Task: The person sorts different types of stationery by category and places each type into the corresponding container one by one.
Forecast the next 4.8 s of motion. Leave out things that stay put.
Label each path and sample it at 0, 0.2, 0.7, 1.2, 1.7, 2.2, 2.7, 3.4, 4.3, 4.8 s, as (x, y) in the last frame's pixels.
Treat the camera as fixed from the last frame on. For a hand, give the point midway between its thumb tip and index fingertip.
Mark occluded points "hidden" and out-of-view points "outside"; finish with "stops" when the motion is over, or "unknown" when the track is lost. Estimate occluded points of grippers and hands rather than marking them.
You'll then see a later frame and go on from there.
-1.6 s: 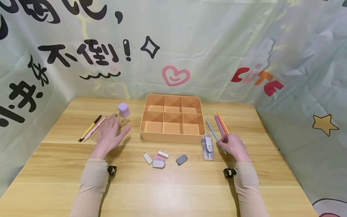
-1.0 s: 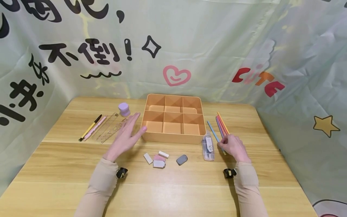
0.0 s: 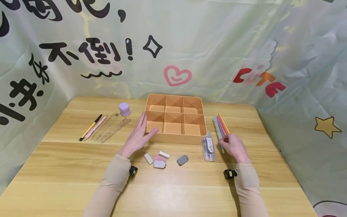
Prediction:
blue pencil: (219, 135) (221, 129) (223, 115) (220, 117) (210, 126) (204, 132) (202, 133) stops
right hand: (224, 143) (225, 138) (228, 127) (231, 123) (221, 128) (213, 132) (209, 133) (209, 135) (222, 123) (224, 125)

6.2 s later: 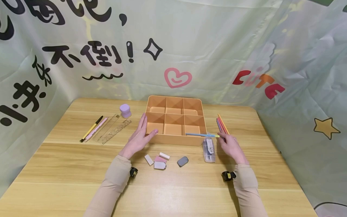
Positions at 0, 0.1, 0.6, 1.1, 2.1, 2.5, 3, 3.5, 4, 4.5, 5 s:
purple pencil: (220, 128) (220, 128) (220, 128) (221, 131) (222, 131) (224, 127) (227, 123) (230, 116) (226, 114) (213, 116) (208, 124)
right hand: (222, 135) (222, 135) (222, 140) (224, 142) (227, 144) (228, 138) (229, 133) (231, 127) (232, 121) (223, 119) (218, 127)

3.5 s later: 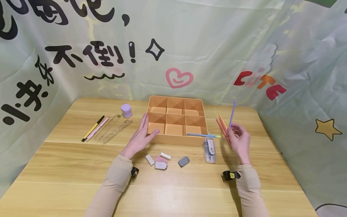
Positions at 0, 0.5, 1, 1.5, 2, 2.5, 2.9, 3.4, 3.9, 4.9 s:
purple pencil: (232, 117) (227, 114) (214, 116) (210, 124) (207, 128) (205, 129) (204, 130) (203, 132) stops
right hand: (233, 128) (233, 121) (224, 119) (220, 127) (217, 130) (215, 131) (213, 132) (215, 134) (215, 125) (228, 127)

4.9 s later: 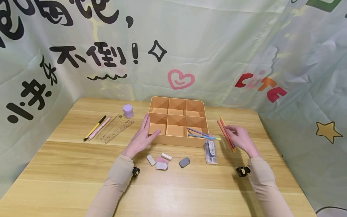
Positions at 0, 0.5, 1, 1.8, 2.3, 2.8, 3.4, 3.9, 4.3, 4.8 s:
coral red pencil: (226, 135) (226, 135) (223, 131) (224, 132) (224, 133) (222, 132) (224, 130) (224, 126) (225, 118) (226, 121)
right hand: (229, 128) (227, 132) (228, 137) (230, 139) (230, 140) (226, 138) (228, 133) (228, 129) (231, 124) (233, 122)

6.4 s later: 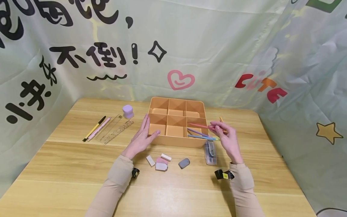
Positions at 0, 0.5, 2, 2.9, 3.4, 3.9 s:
coral red pencil: (208, 128) (205, 129) (203, 134) stops
right hand: (217, 124) (213, 126) (220, 126) (223, 133) (223, 136) (223, 136)

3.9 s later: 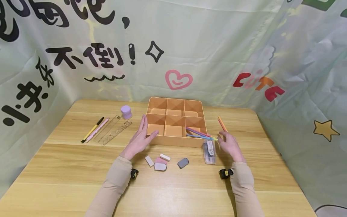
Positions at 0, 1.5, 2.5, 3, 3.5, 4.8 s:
coral red pencil: (223, 127) (223, 142) (220, 141) (221, 140) (221, 133) (232, 114)
right hand: (222, 135) (224, 142) (224, 148) (224, 147) (224, 142) (235, 124)

